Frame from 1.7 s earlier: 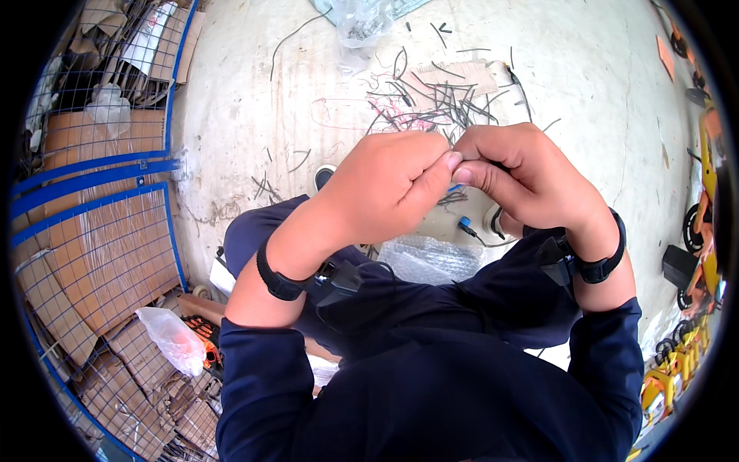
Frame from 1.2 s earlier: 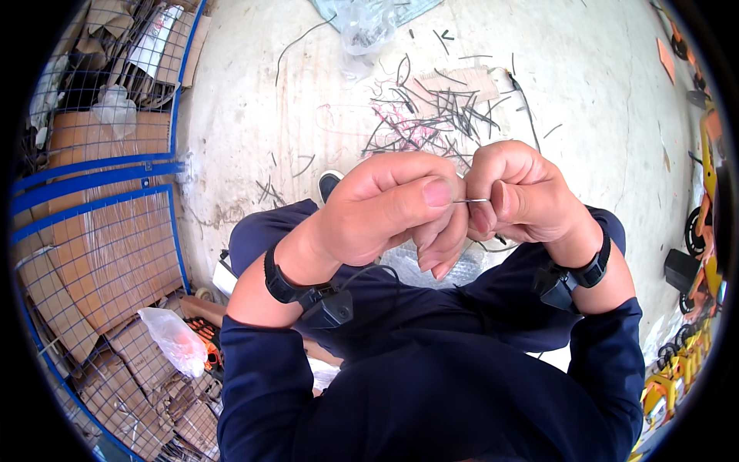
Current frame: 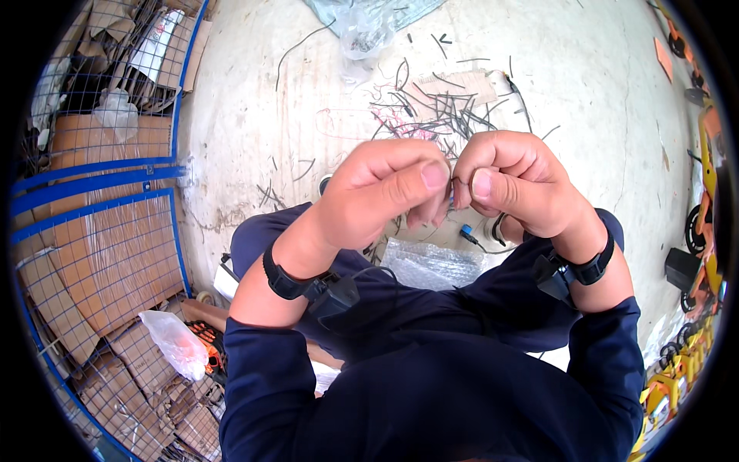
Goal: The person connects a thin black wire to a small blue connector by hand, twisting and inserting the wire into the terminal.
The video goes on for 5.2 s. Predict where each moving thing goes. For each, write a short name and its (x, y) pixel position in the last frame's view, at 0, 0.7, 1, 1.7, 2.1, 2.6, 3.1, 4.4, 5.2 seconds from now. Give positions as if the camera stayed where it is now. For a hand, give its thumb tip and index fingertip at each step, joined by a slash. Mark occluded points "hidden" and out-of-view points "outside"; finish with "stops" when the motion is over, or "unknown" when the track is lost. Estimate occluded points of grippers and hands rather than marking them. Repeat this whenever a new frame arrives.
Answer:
short thin black wire: (451, 187) (460, 161) (457, 166) (457, 169) (457, 172) (459, 180) (457, 178) (450, 156) (450, 174)
left hand: (435, 169)/(422, 206) (428, 159)/(442, 149) (428, 156)/(443, 148) (429, 157)/(438, 146) (418, 164)/(439, 148) (426, 165)/(449, 153) (424, 165)/(448, 150) (434, 172)/(439, 156) (432, 188)/(429, 186)
right hand: (480, 181)/(462, 199) (478, 166)/(462, 183) (472, 170)/(454, 189) (475, 183)/(464, 189) (477, 182)/(460, 193) (473, 189)/(457, 192) (472, 197)/(459, 200) (466, 176)/(468, 169) (469, 184)/(461, 198)

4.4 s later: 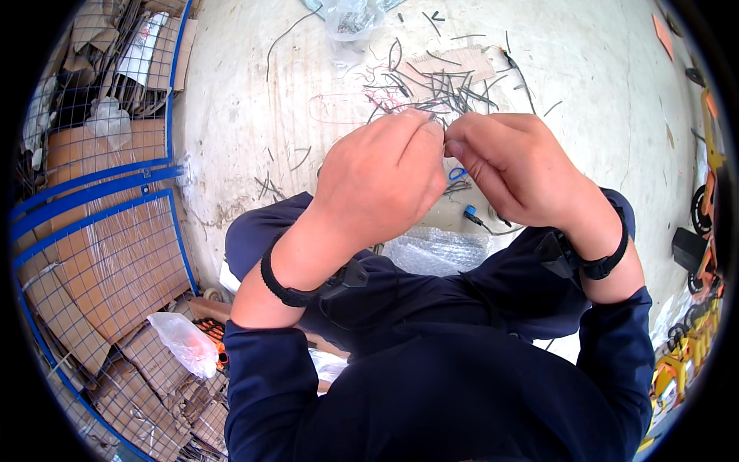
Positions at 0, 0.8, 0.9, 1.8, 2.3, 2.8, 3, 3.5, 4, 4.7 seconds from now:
short thin black wire: (445, 135) (444, 155) (446, 154) (441, 148) (452, 154) (451, 139) (448, 143) (441, 151) (439, 159) (444, 148)
left hand: (428, 154)/(432, 136) (425, 171)/(422, 170) (433, 168)/(425, 163) (415, 155)/(423, 148) (419, 137)/(425, 126) (430, 145)/(425, 137) (426, 147)/(418, 146) (417, 146)/(414, 152) (418, 153)/(413, 160) (429, 149)/(423, 139)
right hand: (463, 157)/(465, 149) (466, 166)/(458, 182) (464, 160)/(459, 177) (459, 158)/(455, 166) (471, 164)/(465, 191) (471, 138)/(464, 139) (466, 142)/(457, 137) (466, 151)/(453, 149) (464, 165)/(457, 164) (459, 152)/(450, 153)

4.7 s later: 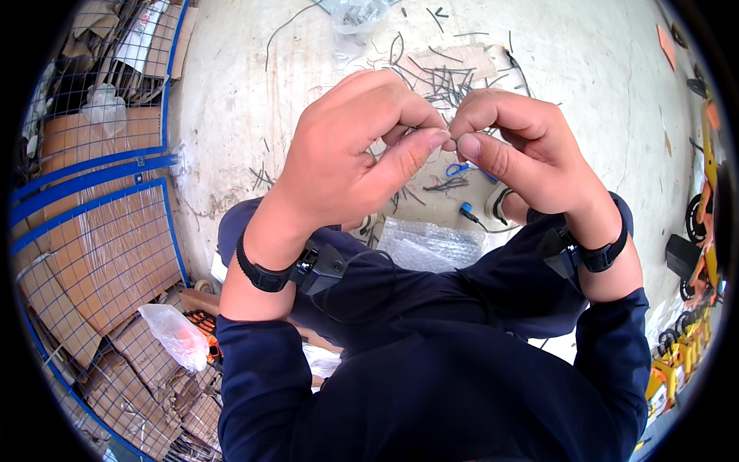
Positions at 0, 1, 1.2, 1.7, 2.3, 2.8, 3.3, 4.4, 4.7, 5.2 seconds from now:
short thin black wire: (453, 140) (440, 136) (443, 135) (444, 135) (443, 142) (459, 118) (451, 115) (463, 191) (458, 164) (469, 217)
left hand: (437, 140)/(432, 129) (423, 136)/(417, 127) (421, 132)/(412, 128) (425, 132)/(415, 133) (426, 134)/(419, 136) (423, 93)/(417, 84) (428, 120)/(443, 104) (434, 194)/(433, 196) (446, 172)/(430, 178) (444, 192)/(431, 225)
right hand: (468, 144)/(458, 146) (455, 153)/(439, 141) (458, 145)/(439, 136) (467, 143)/(452, 127) (465, 150)/(456, 149) (471, 123)/(456, 133) (469, 127)/(461, 125) (486, 191)/(475, 212) (466, 193)/(467, 200) (493, 225)/(479, 241)

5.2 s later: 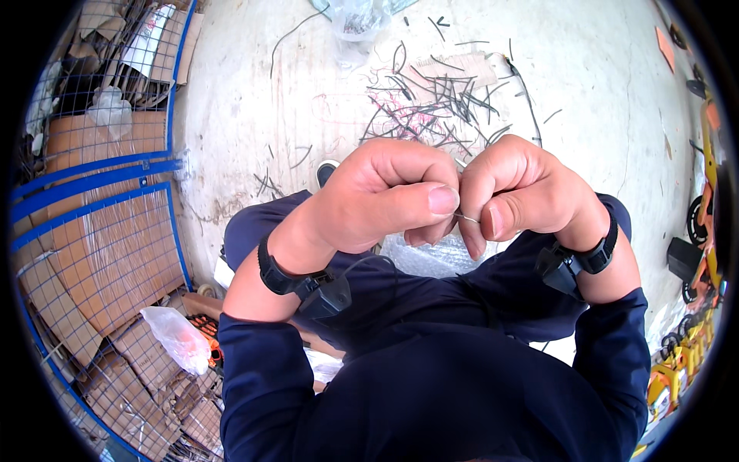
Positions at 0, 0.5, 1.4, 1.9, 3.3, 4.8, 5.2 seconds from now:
short thin black wire: (466, 217) (466, 178) (459, 174) (463, 176) (466, 146) (459, 156) (450, 150)
left hand: (443, 193)/(431, 225) (453, 173)/(435, 184) (449, 162)/(432, 193) (428, 159)/(422, 203) (438, 127)/(457, 100) (412, 156)/(452, 138) (405, 149)/(446, 133)
right hand: (489, 224)/(476, 239) (473, 192)/(465, 211) (469, 181)/(462, 181) (495, 170)/(475, 194) (477, 149)/(466, 159) (474, 163)/(461, 176) (470, 165)/(453, 174)

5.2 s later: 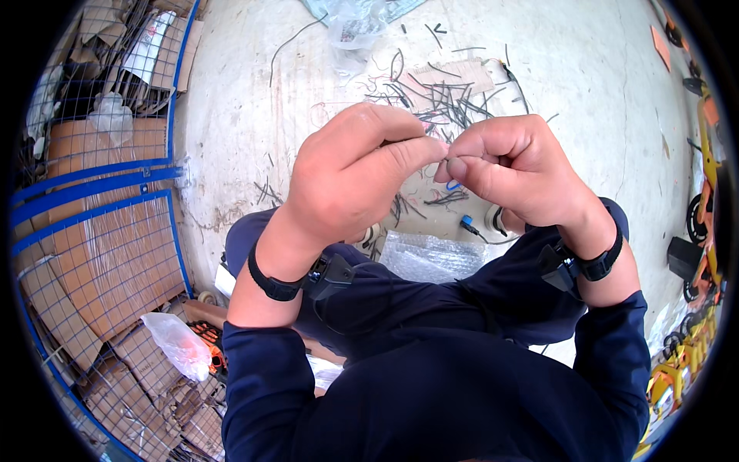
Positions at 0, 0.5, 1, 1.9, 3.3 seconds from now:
short thin black wire: (446, 158) (445, 162) (446, 166) (451, 143) (446, 170)
left hand: (401, 157)/(441, 142) (399, 153)/(439, 141) (408, 154)/(438, 145) (425, 147)/(441, 131) (421, 171)/(436, 159)
right hand: (464, 172)/(448, 181) (459, 173)/(452, 187) (464, 176)/(451, 189) (469, 156)/(461, 155) (467, 176)/(461, 180)

